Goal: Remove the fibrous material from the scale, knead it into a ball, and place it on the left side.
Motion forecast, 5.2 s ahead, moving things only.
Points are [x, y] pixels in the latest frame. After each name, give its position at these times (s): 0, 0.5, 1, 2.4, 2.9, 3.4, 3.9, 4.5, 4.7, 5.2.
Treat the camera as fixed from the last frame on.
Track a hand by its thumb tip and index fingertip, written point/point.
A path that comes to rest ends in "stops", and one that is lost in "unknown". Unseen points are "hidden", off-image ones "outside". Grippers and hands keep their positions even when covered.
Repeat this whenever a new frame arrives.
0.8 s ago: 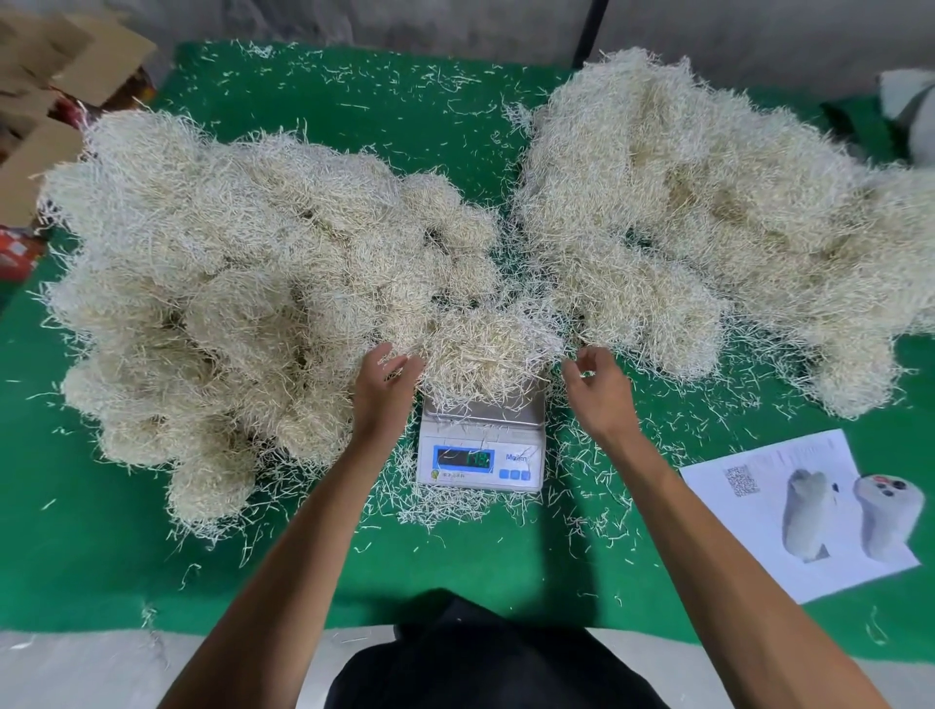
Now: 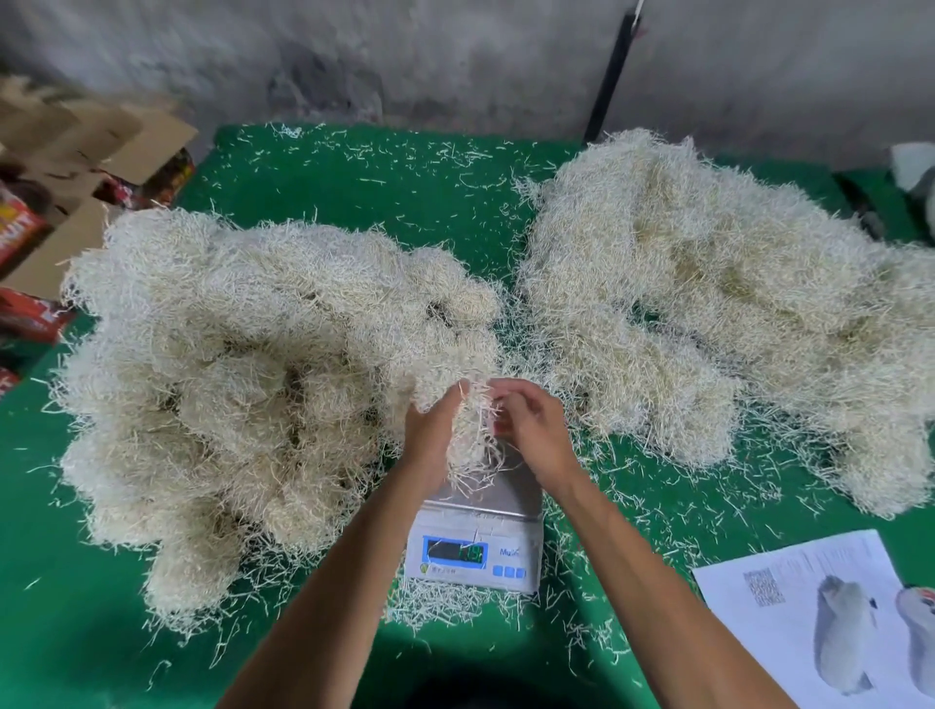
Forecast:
clump of pale shredded fibers: [470, 424] [481, 346] [473, 334] [496, 386] [476, 449] [476, 449] [476, 449] [437, 437] [445, 404] [381, 366]
left hand: [469, 378]/[419, 396] [487, 306]/[487, 310] [465, 314]/[443, 322] [464, 332]/[487, 354] [406, 454]/[411, 446] [396, 458]/[401, 438] [395, 457]/[396, 438] [423, 407]/[456, 418] [439, 379]/[468, 384] [405, 368]/[407, 351]
right hand: [501, 392]/[491, 387] [505, 302]/[502, 301] [578, 300]/[568, 289] [491, 383]/[510, 377] [524, 404]/[543, 389] [546, 436]/[568, 424] [541, 434]/[562, 425] [426, 420]/[440, 439] [438, 364]/[462, 344] [363, 356]/[374, 307]

